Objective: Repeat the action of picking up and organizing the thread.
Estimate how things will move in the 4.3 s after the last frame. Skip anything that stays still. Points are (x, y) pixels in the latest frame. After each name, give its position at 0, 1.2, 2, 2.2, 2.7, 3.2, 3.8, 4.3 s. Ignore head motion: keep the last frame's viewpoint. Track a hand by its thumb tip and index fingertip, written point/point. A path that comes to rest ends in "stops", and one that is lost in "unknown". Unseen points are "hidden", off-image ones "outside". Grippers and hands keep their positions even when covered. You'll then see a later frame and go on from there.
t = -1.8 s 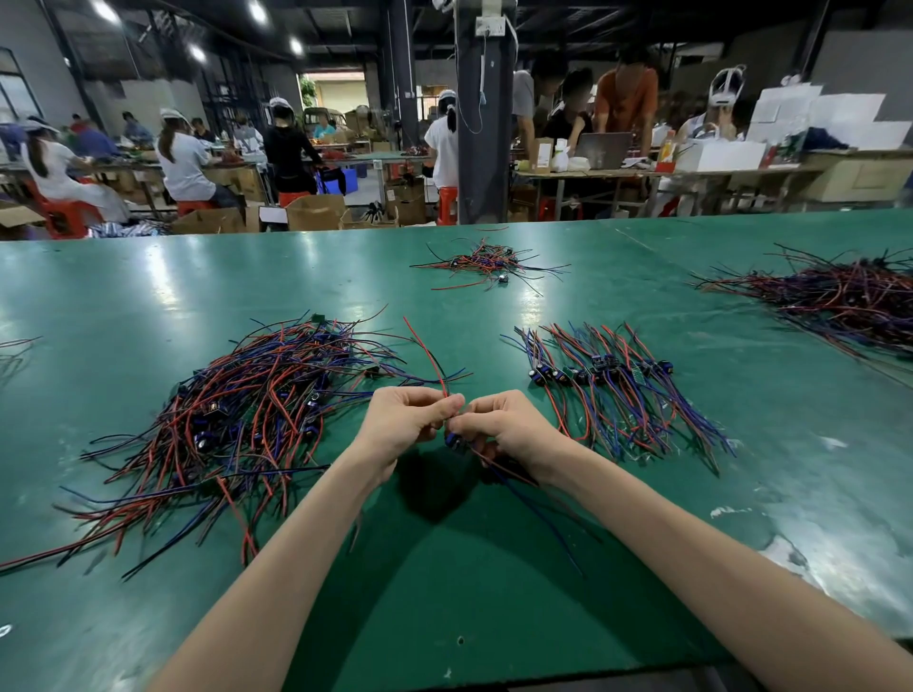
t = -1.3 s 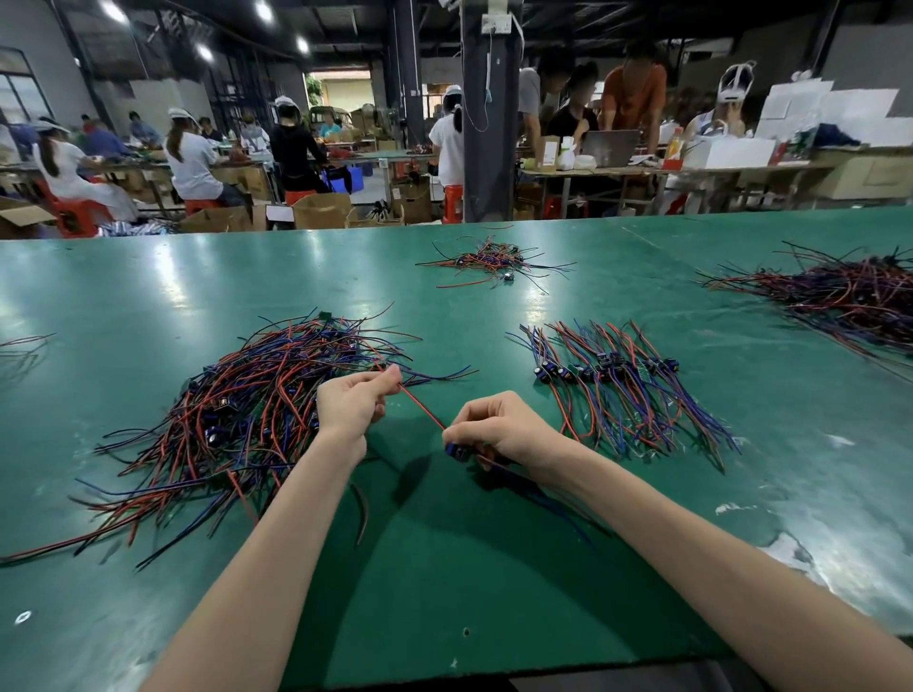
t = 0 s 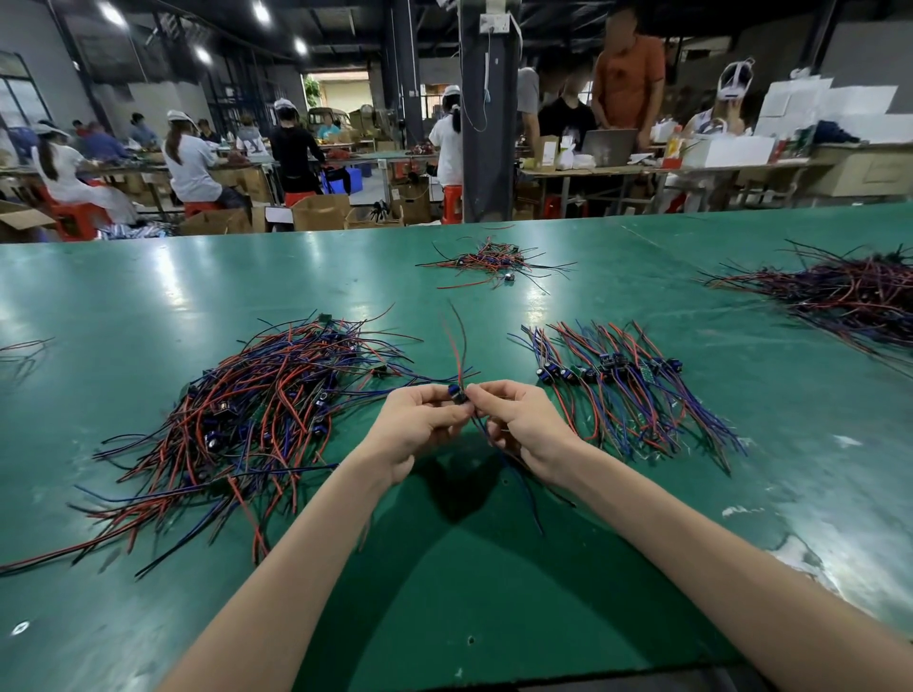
red and blue wire assembly with small module: (456, 392) (441, 386) (413, 382) (414, 381) (393, 375) (385, 373) (425, 375) (494, 333)
left hand: (472, 413)/(472, 401) (460, 393)/(457, 387) (436, 387)/(426, 382) (435, 387)/(426, 383) (418, 380)/(407, 378) (409, 375)/(398, 374) (448, 390)/(444, 380) (469, 394)/(470, 381)
right hand: (466, 388)/(469, 397) (451, 424)/(450, 423) (441, 446)/(442, 451) (442, 446)/(440, 454) (443, 451)/(432, 457) (440, 455)/(427, 460) (431, 434)/(439, 457) (497, 362)/(496, 373)

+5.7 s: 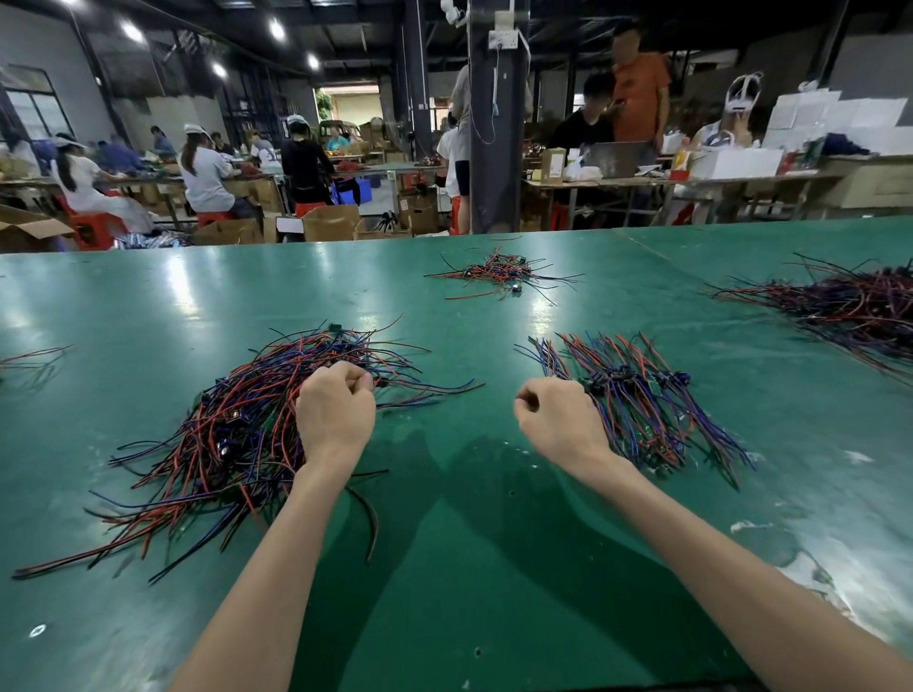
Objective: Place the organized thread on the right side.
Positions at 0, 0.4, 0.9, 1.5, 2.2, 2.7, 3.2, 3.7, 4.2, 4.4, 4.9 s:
red and blue wire assembly with small module: (379, 381) (429, 327) (496, 396) (474, 440) (471, 441) (471, 436) (476, 440) (482, 453) (481, 457) stops
left hand: (361, 371)/(362, 374) (391, 346)/(394, 338) (469, 436)/(479, 449) (471, 406)/(472, 405) (469, 402)/(461, 401) (465, 395)/(458, 397) (463, 389)/(465, 393) (475, 406)/(471, 410) (473, 402)/(463, 416) (450, 386)/(451, 396) (431, 385)/(430, 397)
right hand: (523, 397)/(519, 406) (484, 385)/(474, 401) (495, 375)/(478, 378) (459, 427)/(462, 421) (456, 427)/(447, 432) (457, 427)/(449, 428) (455, 419)/(451, 433) (463, 434)/(463, 449) (459, 436)/(465, 456) (451, 437)/(461, 464) (452, 442)/(463, 468)

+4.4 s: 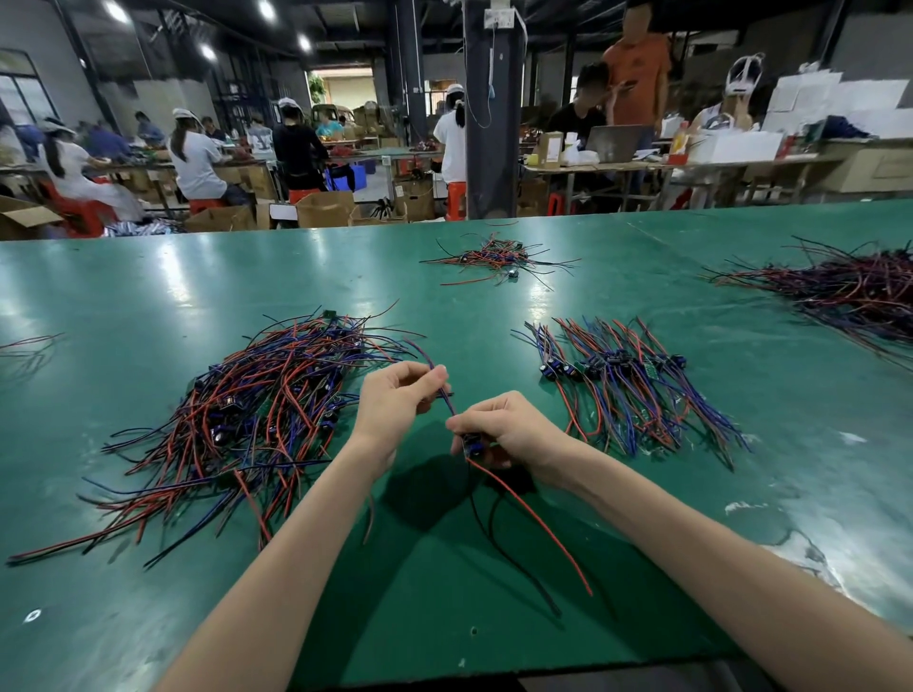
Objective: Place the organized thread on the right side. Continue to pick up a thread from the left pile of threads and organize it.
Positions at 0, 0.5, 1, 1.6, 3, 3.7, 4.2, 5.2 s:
red and blue wire assembly with small module: (474, 445) (475, 447) (474, 451) (475, 447) (474, 446) (472, 431) (467, 429) (594, 373)
left hand: (445, 370)/(445, 380) (426, 370)/(425, 381) (419, 364)/(416, 378) (401, 361)/(400, 370) (389, 354)/(391, 362) (451, 384)/(455, 400) (459, 382)/(459, 392) (350, 399)/(359, 389)
right hand: (446, 421)/(456, 448) (447, 426)/(458, 452) (445, 431)/(456, 458) (442, 425)/(457, 454) (445, 428)/(461, 454) (453, 402)/(456, 432) (448, 411)/(452, 428) (590, 367)/(601, 362)

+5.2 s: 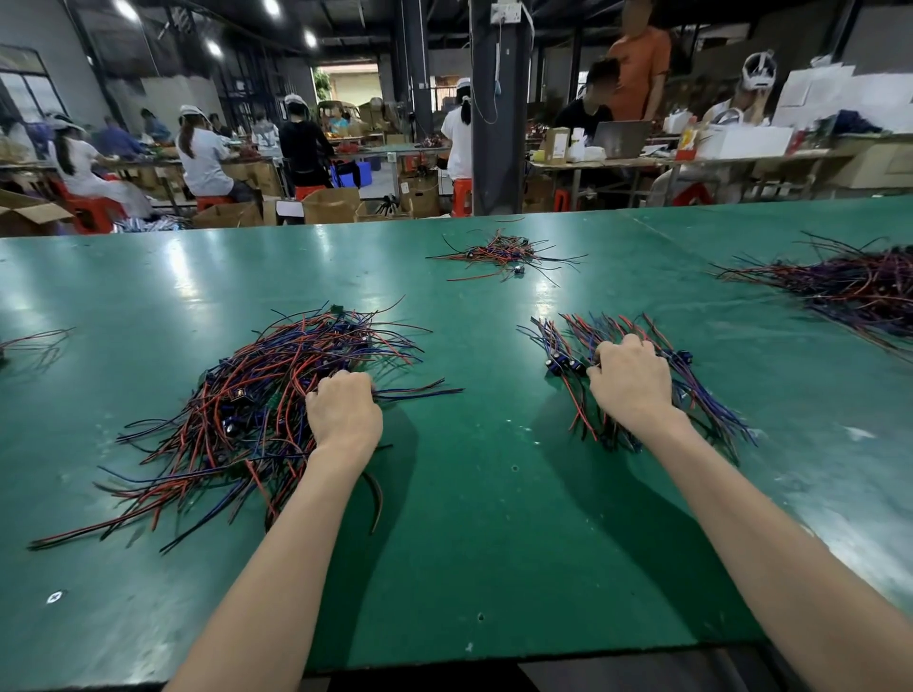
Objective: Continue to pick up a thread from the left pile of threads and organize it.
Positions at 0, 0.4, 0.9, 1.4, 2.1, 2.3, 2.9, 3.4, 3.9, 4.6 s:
red and blue wire assembly with small module: hidden (356, 361) (369, 336) (391, 355) (444, 381) (448, 381) (474, 363) (473, 393) (484, 409) (490, 425)
left hand: (357, 393)/(366, 383) (370, 354)/(366, 349) (385, 318)/(379, 314) (399, 311)/(397, 313) (440, 338)/(433, 339) (440, 332)/(435, 336) (461, 348)/(467, 344) (469, 378)/(466, 372) (474, 372)/(481, 365) (478, 378)/(471, 377)
right hand: (596, 362)/(606, 358) (550, 352)/(548, 349) (490, 381)/(486, 385) (462, 398)/(453, 394) (455, 403)/(452, 393) (460, 395)/(459, 376) (468, 381)/(459, 388) (464, 380)/(456, 399) (467, 389)/(458, 398) (472, 407)/(474, 421)

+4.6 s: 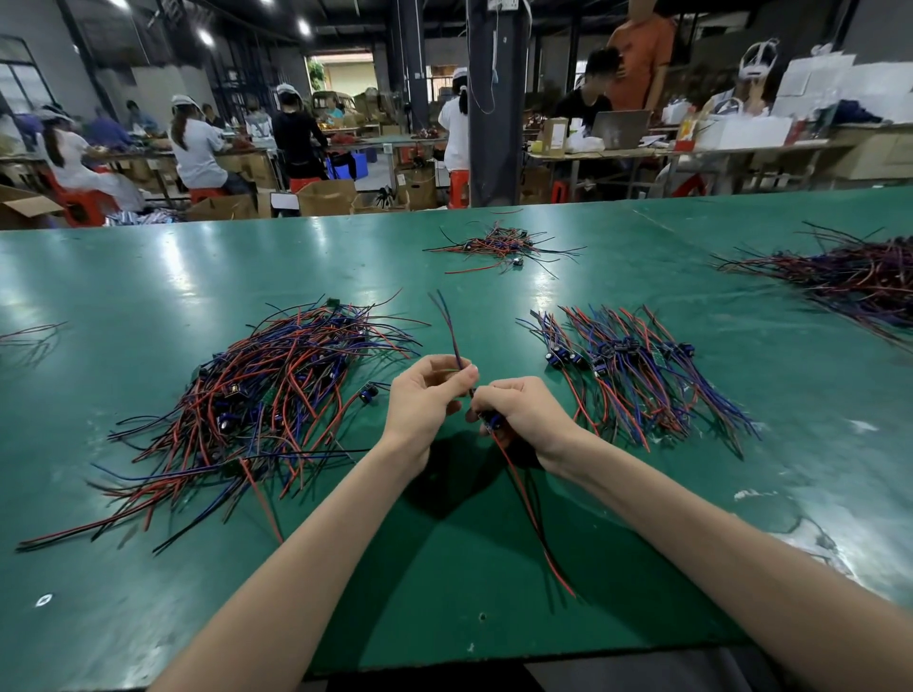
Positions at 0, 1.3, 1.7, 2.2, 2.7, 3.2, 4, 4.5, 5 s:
red and blue wire assembly with small module: (489, 419) (478, 431) (479, 434) (479, 434) (478, 435) (479, 423) (460, 441) (569, 339) (606, 362)
left hand: (477, 372)/(470, 371) (426, 351)/(411, 364) (428, 349)/(414, 361) (425, 356)/(413, 360) (406, 343)/(400, 358) (471, 379)/(468, 391) (420, 344)/(427, 358) (380, 388)/(392, 372) (380, 383)/(393, 375)
right hand: (470, 401)/(473, 417) (450, 416)/(460, 434) (450, 417)/(460, 436) (451, 418)/(460, 436) (452, 420)/(461, 439) (456, 402)/(461, 420) (435, 427)/(438, 433) (559, 316)/(567, 317) (588, 357)/(619, 343)

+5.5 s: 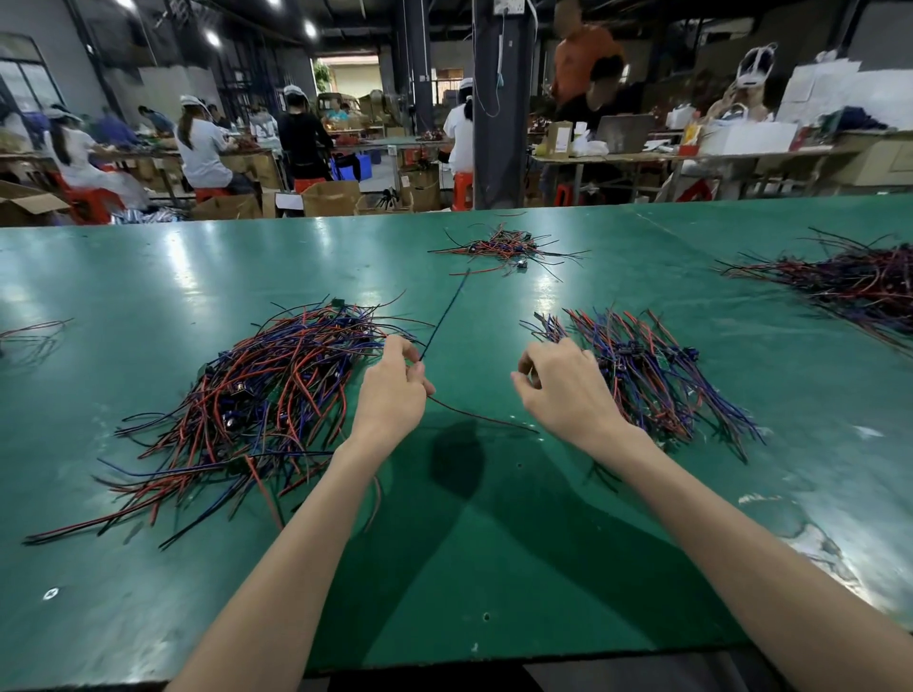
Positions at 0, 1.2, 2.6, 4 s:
red and blue wire assembly with small module: (411, 374) (475, 408) (480, 414) (480, 431)
left hand: (415, 361)/(417, 359) (484, 394)/(490, 388) (475, 363)/(465, 379) (401, 343)/(402, 365)
right hand: (514, 367)/(524, 369) (483, 378)/(487, 387) (459, 389)/(447, 402) (455, 413)/(462, 437)

